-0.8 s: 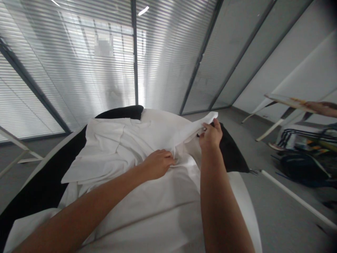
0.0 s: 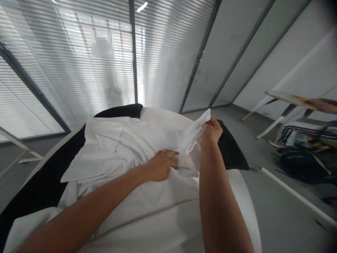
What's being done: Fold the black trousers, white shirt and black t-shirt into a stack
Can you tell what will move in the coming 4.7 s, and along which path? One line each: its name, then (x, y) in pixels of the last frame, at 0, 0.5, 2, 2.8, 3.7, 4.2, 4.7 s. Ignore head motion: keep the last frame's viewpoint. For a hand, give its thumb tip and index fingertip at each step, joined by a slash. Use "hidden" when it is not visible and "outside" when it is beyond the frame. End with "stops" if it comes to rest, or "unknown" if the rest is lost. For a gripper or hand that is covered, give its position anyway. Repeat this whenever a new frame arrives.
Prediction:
left hand: (167, 168)/(175, 172) (175, 179)/(186, 171) (162, 137)/(167, 143) (175, 153)/(160, 137) (173, 150)/(176, 149) (170, 155)/(174, 155) (164, 153)/(169, 145)
right hand: (202, 124)/(204, 116) (197, 123)/(198, 117) (173, 139)/(168, 132) (175, 141)/(173, 137) (179, 145)/(182, 150) (181, 145)/(184, 150) (174, 131)/(176, 123)

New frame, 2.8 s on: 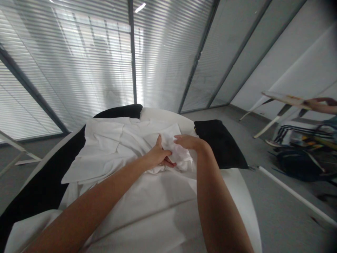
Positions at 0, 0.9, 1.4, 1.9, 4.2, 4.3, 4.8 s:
white shirt: (147, 183) (147, 184) (147, 184) (147, 184) (140, 182) (141, 181) (137, 182)
left hand: (175, 152)/(160, 137) (173, 150)/(176, 149) (170, 155)/(174, 155) (164, 153)/(169, 145) (96, 122)/(95, 122) (105, 120)/(106, 121) (140, 127)/(143, 124)
right hand: (174, 141)/(173, 137) (179, 145)/(182, 150) (180, 145)/(184, 149) (174, 131)/(176, 123) (179, 133)/(177, 130) (175, 131)/(172, 125) (147, 145)/(134, 138)

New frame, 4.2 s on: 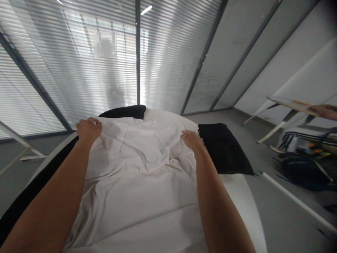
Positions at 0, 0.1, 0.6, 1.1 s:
left hand: (101, 122)/(100, 121) (110, 120)/(111, 121) (145, 128)/(147, 125) (141, 135)/(142, 124)
right hand: (183, 135)/(181, 132) (179, 133)/(176, 127) (151, 146)/(138, 139) (160, 157)/(157, 150)

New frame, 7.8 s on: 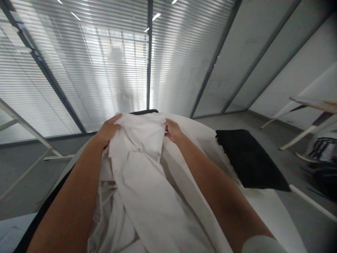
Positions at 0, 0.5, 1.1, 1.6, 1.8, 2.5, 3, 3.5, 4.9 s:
white shirt: (138, 184) (152, 185) (155, 186) (158, 187) (165, 189) (169, 190) (174, 189) (173, 192) (185, 212)
left hand: (123, 128)/(123, 115) (147, 141)/(140, 129) (146, 144)/(145, 134) (147, 149)/(146, 139) (153, 149)/(152, 139) (152, 158)/(153, 153) (159, 165)/(162, 154) (154, 160)/(157, 152) outside/(174, 207)
right hand: (163, 123)/(162, 121) (180, 128)/(179, 128) (177, 142)/(183, 134) (183, 138)/(185, 135) (186, 136)/(189, 135) (183, 149)/(181, 147) (186, 139)/(185, 136) unknown

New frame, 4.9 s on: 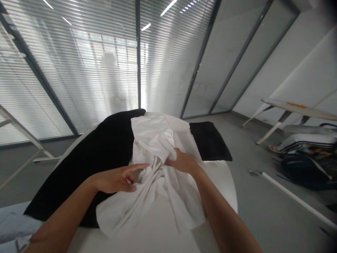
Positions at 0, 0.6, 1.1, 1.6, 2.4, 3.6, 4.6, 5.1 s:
white shirt: (156, 172) (159, 171) (156, 172) (154, 174) (156, 157) (156, 176) (153, 176) (152, 173)
left hand: (136, 188)/(147, 167) (145, 172)/(150, 170) (135, 168)/(138, 170) (131, 163)/(132, 169) (148, 160)/(153, 161) (140, 155)/(143, 153) (144, 168)/(146, 158) (139, 144)/(140, 142)
right hand: (168, 161)/(174, 151) (176, 154)/(178, 142) (167, 164)/(169, 159) (166, 157)/(166, 159) (152, 171)/(151, 167) (171, 168)/(162, 159) (159, 186)/(159, 174) (157, 174)/(158, 168)

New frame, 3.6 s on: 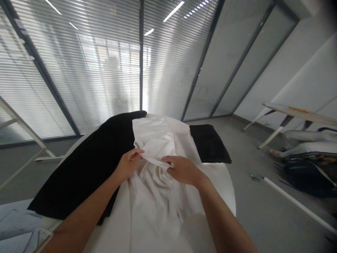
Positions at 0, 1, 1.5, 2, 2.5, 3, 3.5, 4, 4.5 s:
white shirt: (155, 176) (153, 176) (152, 173) (155, 160) (157, 150) (156, 153) (154, 154) (157, 156) (158, 155)
left hand: (140, 155)/(144, 154) (144, 168)/(146, 158) (140, 144)/(141, 143) (146, 131)/(146, 131) (149, 119)/(148, 115) (147, 126)/(144, 126) (147, 124)/(141, 118) (146, 154)/(145, 153) (150, 184)/(151, 178)
right hand: (170, 168)/(162, 159) (158, 185)/(158, 174) (156, 174)/(158, 168) (158, 171)/(160, 166) (161, 162)/(159, 156) (161, 165)/(158, 160) (157, 163)/(159, 150) (165, 164)/(167, 153) (168, 156)/(168, 157)

